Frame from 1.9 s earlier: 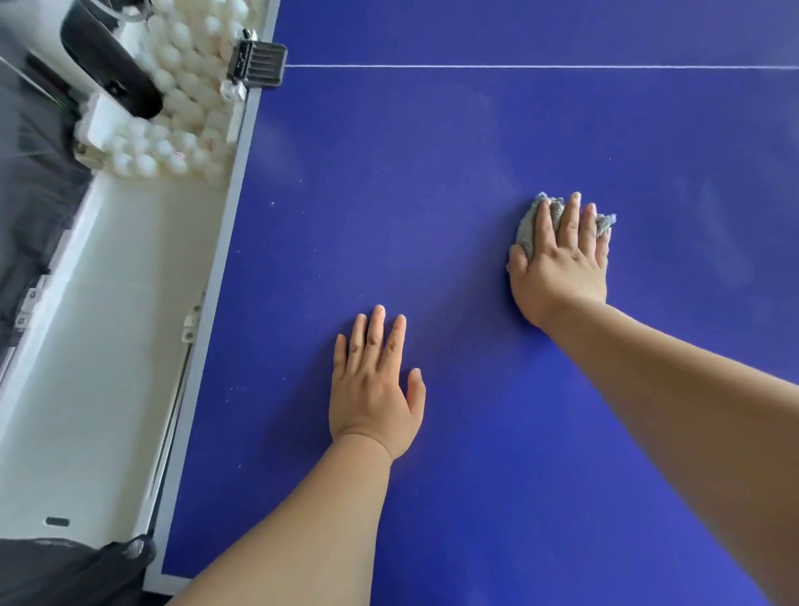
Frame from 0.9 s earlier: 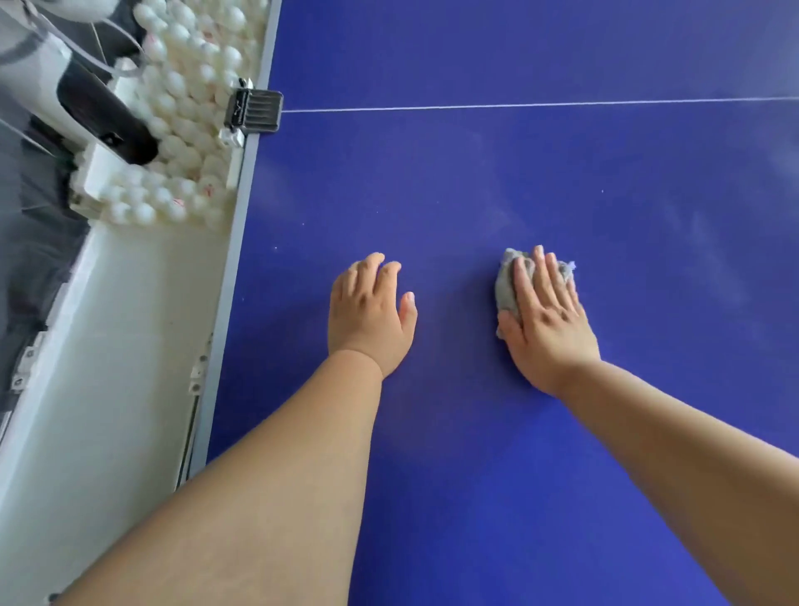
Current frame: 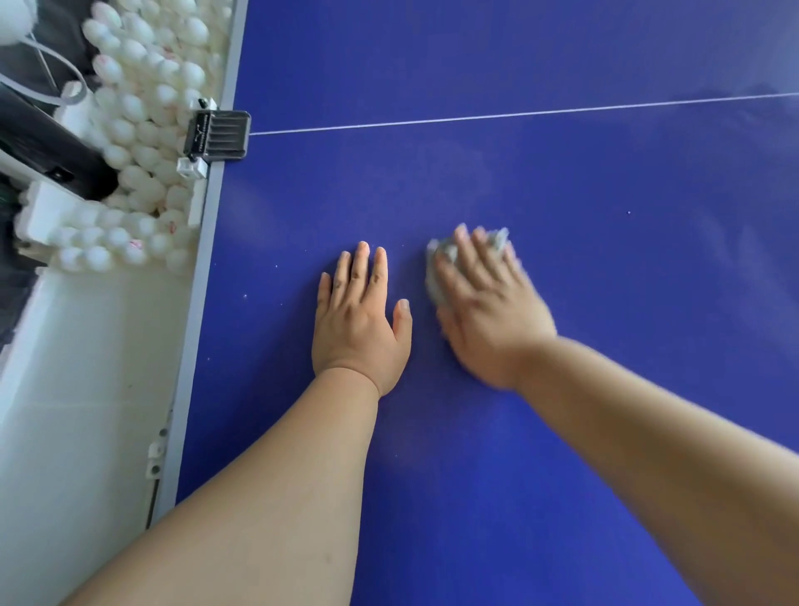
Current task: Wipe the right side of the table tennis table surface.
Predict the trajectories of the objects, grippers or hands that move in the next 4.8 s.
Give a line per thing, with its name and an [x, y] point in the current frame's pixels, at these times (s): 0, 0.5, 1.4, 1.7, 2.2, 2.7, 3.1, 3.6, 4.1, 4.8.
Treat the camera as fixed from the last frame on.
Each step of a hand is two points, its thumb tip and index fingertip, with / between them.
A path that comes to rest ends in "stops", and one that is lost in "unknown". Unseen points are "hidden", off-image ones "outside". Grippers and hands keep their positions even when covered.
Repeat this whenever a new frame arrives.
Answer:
small gray cleaning cloth: [464, 265] [461, 217] [466, 145] [379, 236] [403, 229] [369, 232] [373, 165] [311, 156] [255, 161] [222, 258]
left hand: [399, 299]/[376, 250] [398, 299]/[365, 246] [400, 300]/[354, 249] [411, 305]/[365, 242] [396, 303]/[351, 256] [281, 340]/[247, 292] [279, 340]/[243, 293] [275, 338]/[222, 297] [269, 339]/[203, 309] [264, 341]/[200, 308]
right hand: [451, 297]/[452, 246] [435, 241]/[444, 196] [444, 172]/[446, 128] [384, 272]/[359, 232] [396, 264]/[378, 220] [354, 270]/[347, 221] [354, 195]/[355, 148] [295, 185]/[293, 142] [237, 189]/[235, 143] [227, 287]/[193, 251]

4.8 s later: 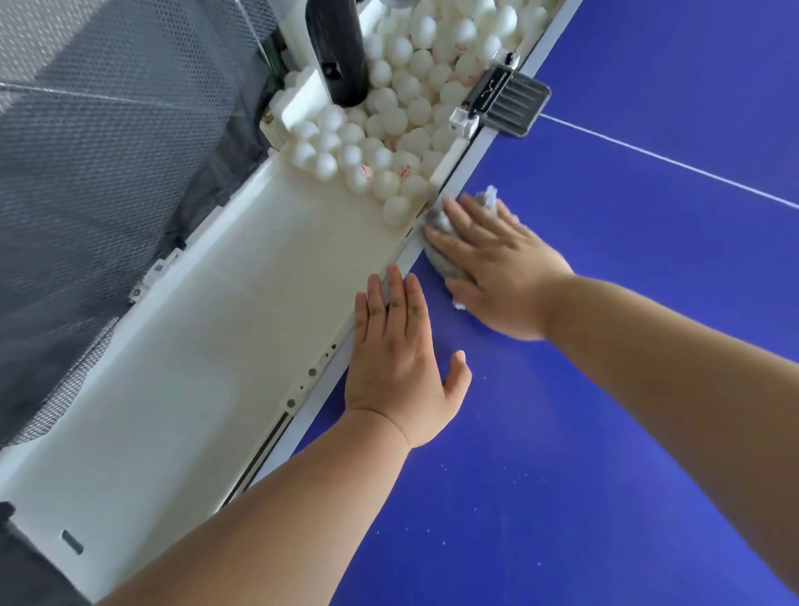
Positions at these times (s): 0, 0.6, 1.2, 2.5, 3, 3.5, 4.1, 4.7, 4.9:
small gray cleaning cloth: [458, 240] [449, 286] [413, 323] [548, 285] [505, 311] [503, 397] [513, 427] [575, 485] [625, 493]
left hand: [456, 349]/[407, 277] [415, 356]/[357, 306] [359, 424]/[331, 348] [355, 421]/[331, 348] [356, 421]/[330, 348] [358, 421]/[330, 348] [363, 439]/[343, 366] [357, 536]/[345, 442] [358, 538]/[346, 445]
right hand: [448, 273]/[431, 216] [435, 320]/[423, 258] [415, 354]/[396, 295] [543, 300]/[580, 263] [533, 341]/[507, 282] [550, 444]/[510, 377] [530, 482]/[498, 409] [604, 554]/[580, 469] [587, 531]/[610, 467]

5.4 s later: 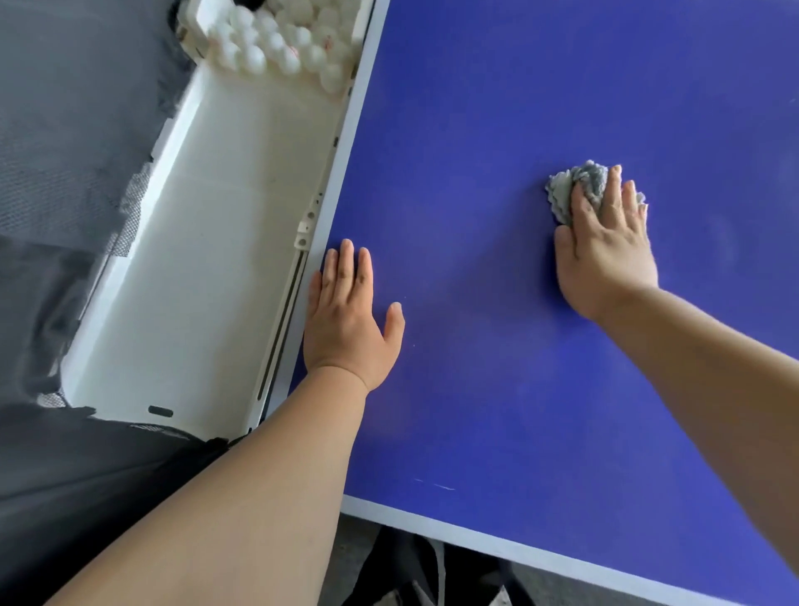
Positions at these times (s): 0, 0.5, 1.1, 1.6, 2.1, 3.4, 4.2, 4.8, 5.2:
small gray cleaning cloth: [588, 196] [617, 220] [630, 272] [530, 209] [463, 214] [338, 263] [315, 487] [327, 487] [390, 462]
left hand: [392, 302]/[359, 252] [393, 303]/[358, 251] [425, 341]/[390, 285] [424, 338]/[391, 285] [405, 345]/[374, 289] [333, 409]/[287, 356] [272, 469]/[270, 409] [272, 479]/[283, 421] [326, 500]/[330, 411]
right hand: [568, 229]/[581, 185] [619, 262]/[599, 211] [610, 298]/[618, 251] [529, 237]/[526, 186] [476, 246]/[454, 198] [344, 287]/[315, 260] [348, 493]/[273, 472] [360, 509]/[305, 479] [385, 517]/[351, 457]

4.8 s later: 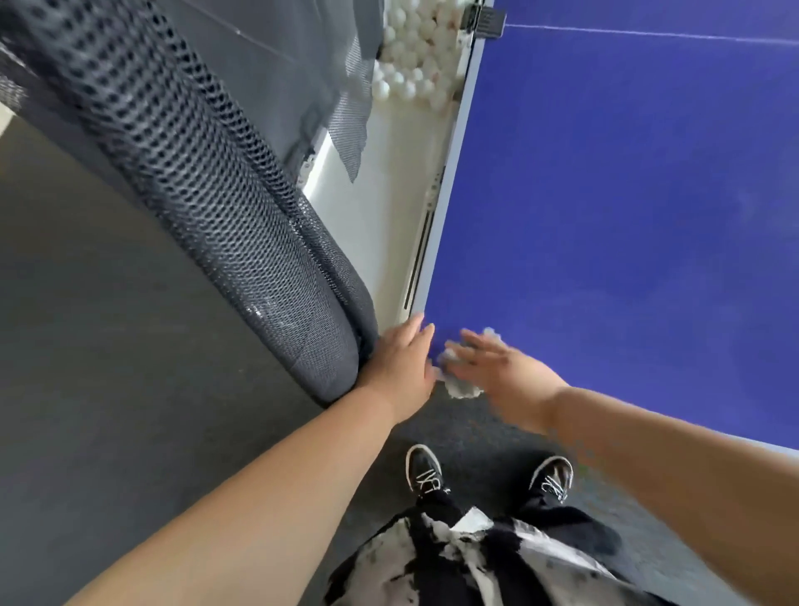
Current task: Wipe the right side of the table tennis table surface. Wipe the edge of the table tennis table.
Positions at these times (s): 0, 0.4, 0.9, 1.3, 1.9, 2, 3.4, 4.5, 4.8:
small gray cleaning cloth: [463, 367] [510, 349] [563, 309] [618, 271] [676, 331] [629, 342] [439, 399] outside outside
left hand: [426, 356]/[428, 319] [462, 377]/[459, 317] [501, 385]/[456, 316] [501, 385]/[455, 312] [493, 389]/[465, 312] [484, 391]/[463, 314] [403, 438]/[397, 447] outside outside
right hand: [490, 383]/[446, 361] [506, 393]/[480, 345] [550, 357]/[546, 299] [622, 305]/[611, 256] [644, 365]/[653, 312] [584, 383]/[601, 325] [455, 425]/[420, 408] outside outside

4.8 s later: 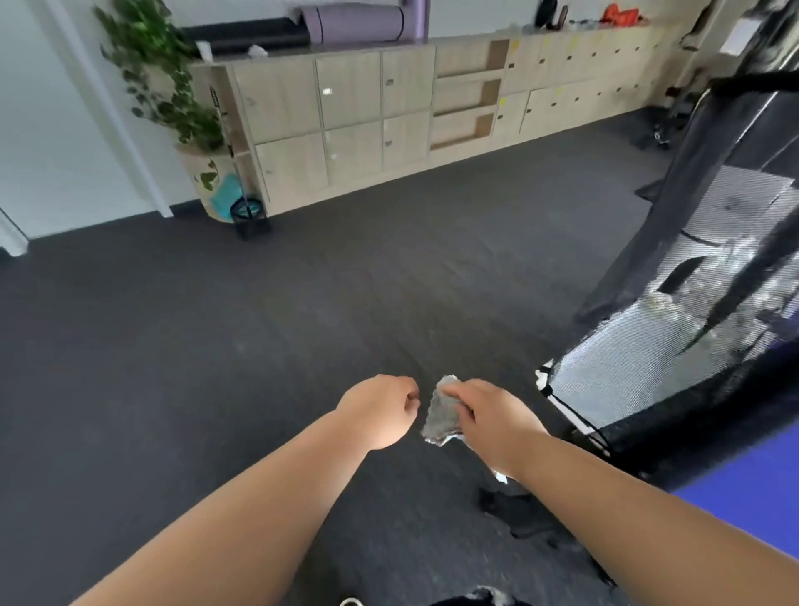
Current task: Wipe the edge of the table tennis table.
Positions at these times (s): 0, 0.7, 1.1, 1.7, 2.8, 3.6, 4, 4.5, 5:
small gray cleaning cloth: [446, 414] [395, 291] [427, 225] [445, 179] [561, 159] [626, 143] [668, 152] [727, 151] [788, 152]
left hand: [411, 394]/[414, 399] [345, 267]/[346, 271] [382, 206]/[382, 213] [416, 161]/[415, 168] [540, 139]/[537, 146] [611, 128]/[609, 133] [653, 134]/[651, 139] [712, 132]/[709, 138] [776, 138]/[773, 143]
right hand: [458, 401]/[441, 390] [404, 281]/[393, 280] [434, 218]/[424, 218] [451, 171]/[446, 174] [568, 152]/[570, 151] [637, 139]/[633, 142] [682, 146]/[685, 148] [739, 148]/[736, 150] [798, 150]/[796, 153]

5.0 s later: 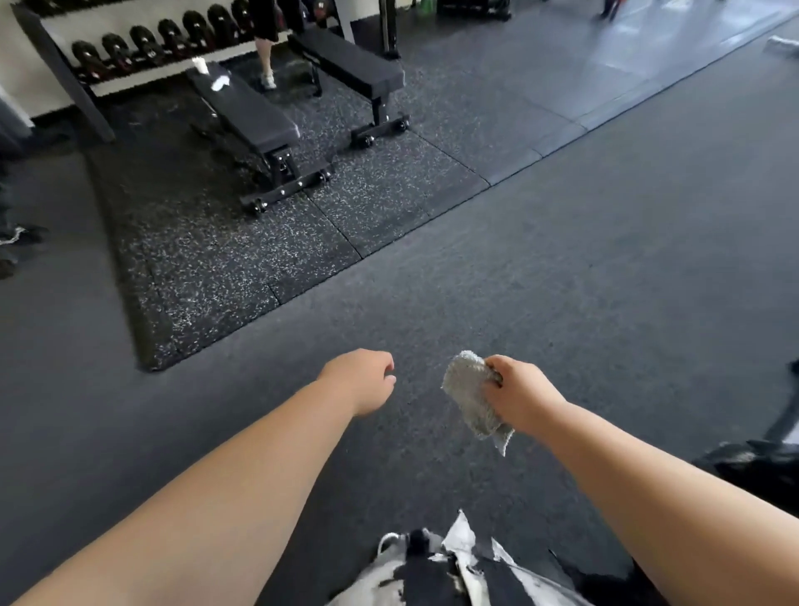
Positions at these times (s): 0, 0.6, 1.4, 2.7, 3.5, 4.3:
small gray cleaning cloth: [474, 396] [554, 303] [718, 236] [792, 365] [783, 417] [783, 428]
left hand: [392, 373]/[389, 372] [504, 264]/[502, 265] [683, 189]/[679, 195] outside outside outside
right hand: [491, 383]/[482, 381] [568, 292]/[563, 297] [731, 236]/[729, 238] outside [786, 419]/[769, 425] outside/[770, 452]

